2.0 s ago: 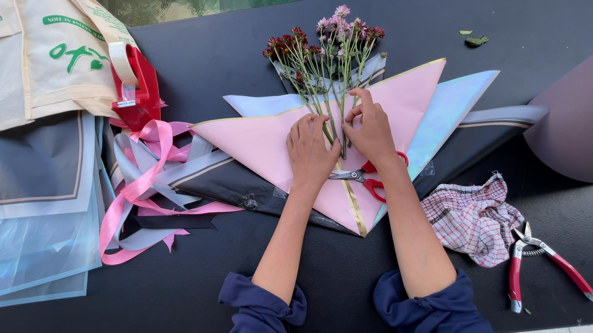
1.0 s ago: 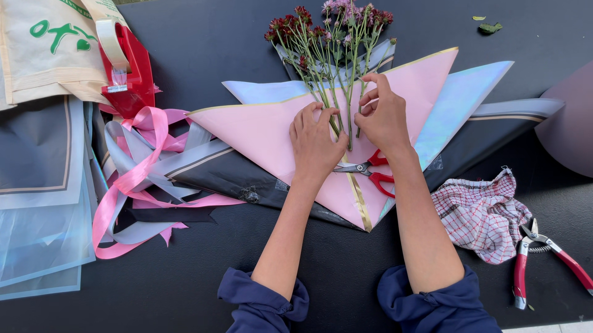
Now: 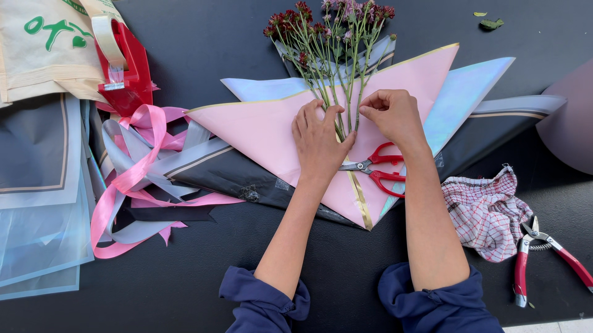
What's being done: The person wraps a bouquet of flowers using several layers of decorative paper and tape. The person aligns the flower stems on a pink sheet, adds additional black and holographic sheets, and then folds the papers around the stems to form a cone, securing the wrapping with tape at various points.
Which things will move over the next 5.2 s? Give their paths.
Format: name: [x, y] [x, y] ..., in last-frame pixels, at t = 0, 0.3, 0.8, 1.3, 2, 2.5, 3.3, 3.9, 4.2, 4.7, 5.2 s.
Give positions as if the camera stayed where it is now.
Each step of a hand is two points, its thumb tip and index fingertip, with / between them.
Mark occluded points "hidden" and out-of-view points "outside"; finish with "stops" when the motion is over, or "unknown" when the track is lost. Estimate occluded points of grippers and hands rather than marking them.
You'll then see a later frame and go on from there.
red-handled scissors: [372, 167] [372, 167] [372, 167] [372, 167] [372, 167] [372, 167] [372, 167] [384, 169] [394, 173] [509, 197] [520, 205]
left hand: [353, 135]/[339, 113] [352, 135]/[344, 114] [353, 135]/[352, 113] [354, 133]/[353, 111] [354, 127]/[352, 108] [358, 124]/[352, 105] [335, 144]/[336, 111] [349, 177]/[352, 150] [358, 188]/[357, 161] [386, 197]/[379, 167] [369, 189]/[364, 159]
right hand: [362, 110]/[361, 106] [363, 109]/[363, 106] [363, 109]/[363, 106] [362, 108]/[361, 108] [361, 109]/[372, 110] [362, 110]/[369, 108] [367, 128]/[361, 107] [372, 196]/[376, 160] [383, 182]/[386, 161] [494, 201]/[506, 189] [415, 157]/[426, 137]

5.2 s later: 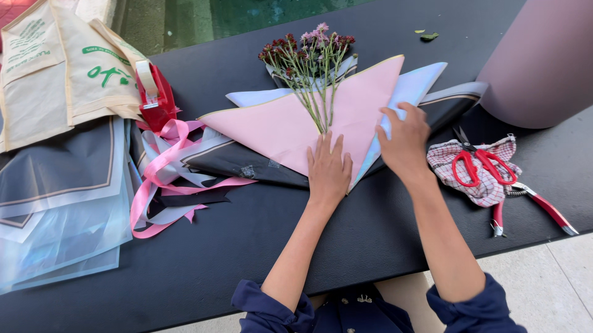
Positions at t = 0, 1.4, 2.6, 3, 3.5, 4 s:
bunch of red and purple flowers: [310, 69] [310, 69] [310, 68] [312, 65] [317, 56] [318, 55]
left hand: [348, 157]/[341, 136] [287, 176]/[248, 161] [312, 148]/[299, 148] [309, 142]/[308, 146] [317, 141]/[318, 136] [320, 143]/[323, 140]
right hand: [380, 128]/[384, 111] [302, 141]/[310, 122] [328, 148]/[318, 125] [328, 135]/[321, 123] [320, 131]/[322, 117] [320, 133]/[325, 116]

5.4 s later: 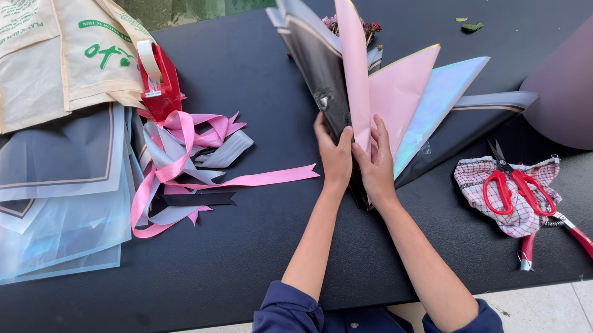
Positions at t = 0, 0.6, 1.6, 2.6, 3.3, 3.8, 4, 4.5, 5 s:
bunch of red and purple flowers: [352, 39] [338, 45] [341, 38] [330, 33] [341, 34] [338, 36] [339, 34] [325, 43] [308, 51]
layered pink, holographic and black wrapping paper: [371, 113] [369, 114] [375, 115] [376, 116] [375, 116] [375, 116] [375, 117] [364, 128] [358, 134]
left hand: [349, 130]/[326, 109] [349, 145]/[323, 113] [355, 148]/[350, 114] [350, 140]/[349, 113] [355, 138]/[344, 111] [354, 137]/[348, 114] [378, 137]/[349, 114] [368, 157]/[336, 127] [359, 157]/[324, 134]
right hand: [353, 144]/[378, 115] [361, 144]/[383, 117] [364, 151]/[368, 123] [353, 153]/[360, 127] [349, 171]/[363, 127] [358, 196]/[366, 179] [360, 197]/[368, 178] [359, 213]/[361, 189] [357, 228]/[366, 202]

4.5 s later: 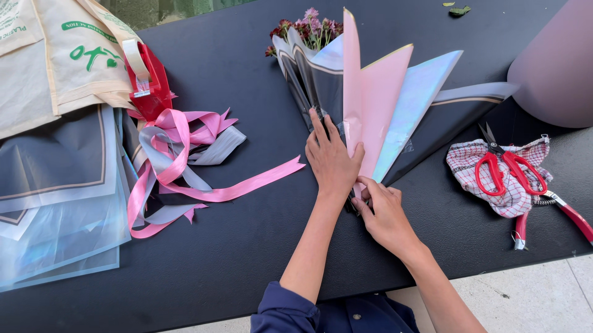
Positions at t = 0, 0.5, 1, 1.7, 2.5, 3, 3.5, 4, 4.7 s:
bunch of red and purple flowers: [310, 33] [293, 41] [295, 44] [289, 44] stops
layered pink, holographic and black wrapping paper: [355, 117] [349, 124] [349, 126] [347, 126] [349, 125] [345, 122] stops
left hand: [359, 146]/[326, 118] [350, 147]/[315, 125] [353, 143]/[316, 126] [341, 141]/[317, 125] [340, 141]/[316, 126] [336, 144]/[311, 119] [335, 142]/[321, 122] [338, 138]/[322, 128] [331, 143]/[319, 140]
right hand: [353, 202]/[354, 178] [351, 217]/[359, 191] [353, 223]/[351, 212] [359, 208]/[390, 173] [372, 160]/[380, 142] [370, 152]/[374, 148] [350, 149]/[359, 140] [359, 150]/[369, 143] [366, 151]/[377, 145]

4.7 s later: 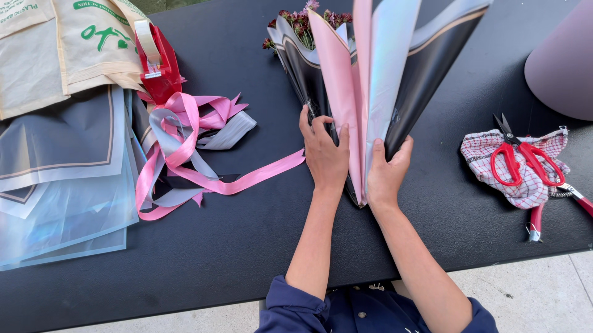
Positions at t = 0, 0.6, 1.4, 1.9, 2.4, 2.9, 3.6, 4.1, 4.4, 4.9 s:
layered pink, holographic and black wrapping paper: [357, 106] [352, 104] [341, 101] [333, 102] [329, 105] [333, 105] stops
left hand: [344, 127]/[331, 124] [337, 127]/[323, 116] [330, 128]/[330, 111] [325, 130]/[320, 112] [336, 127]/[314, 110] [341, 126]/[310, 119] [347, 123]/[317, 118] [348, 121]/[320, 117] [345, 124]/[314, 119] [341, 127]/[296, 116]
right hand: [379, 136]/[390, 130] [371, 134]/[383, 127] [363, 136]/[393, 119] [351, 134]/[383, 113] [345, 134]/[370, 120] [349, 134]/[370, 121] [351, 134]/[365, 123] [345, 128]/[348, 115] [347, 132]/[355, 121] [346, 136]/[374, 110]

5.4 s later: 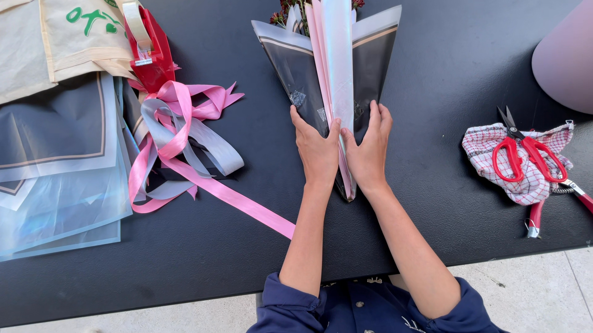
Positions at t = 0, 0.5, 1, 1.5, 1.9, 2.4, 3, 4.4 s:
bunch of red and purple flowers: [309, 11] [311, 11] [326, 8] [365, 30] [381, 37] [374, 36] [353, 31] [348, 30]
layered pink, holographic and black wrapping paper: [335, 93] [335, 92] [346, 98] [374, 124] [385, 131] [384, 130] [350, 122] [347, 121]
red-handled scissors: [521, 147] [521, 147] [521, 147] [521, 147] [521, 147] [500, 147] [472, 115] [455, 122]
checkered cloth: [516, 161] [516, 161] [516, 161] [516, 161] [516, 161] [495, 159] [461, 143] [516, 160]
left hand: [337, 121]/[290, 106] [340, 118]/[296, 102] [353, 124]/[311, 108] [384, 151]/[340, 131] [390, 156]/[347, 136] [388, 156]/[345, 135] [351, 147]/[308, 128] [347, 147]/[304, 127]
right hand: [343, 130]/[373, 101] [341, 130]/[364, 108] [355, 134]/[375, 108] [382, 159]/[406, 132] [487, 155]/[528, 129] [462, 159]/[513, 139] [443, 146]/[501, 102] [446, 118]/[458, 136]

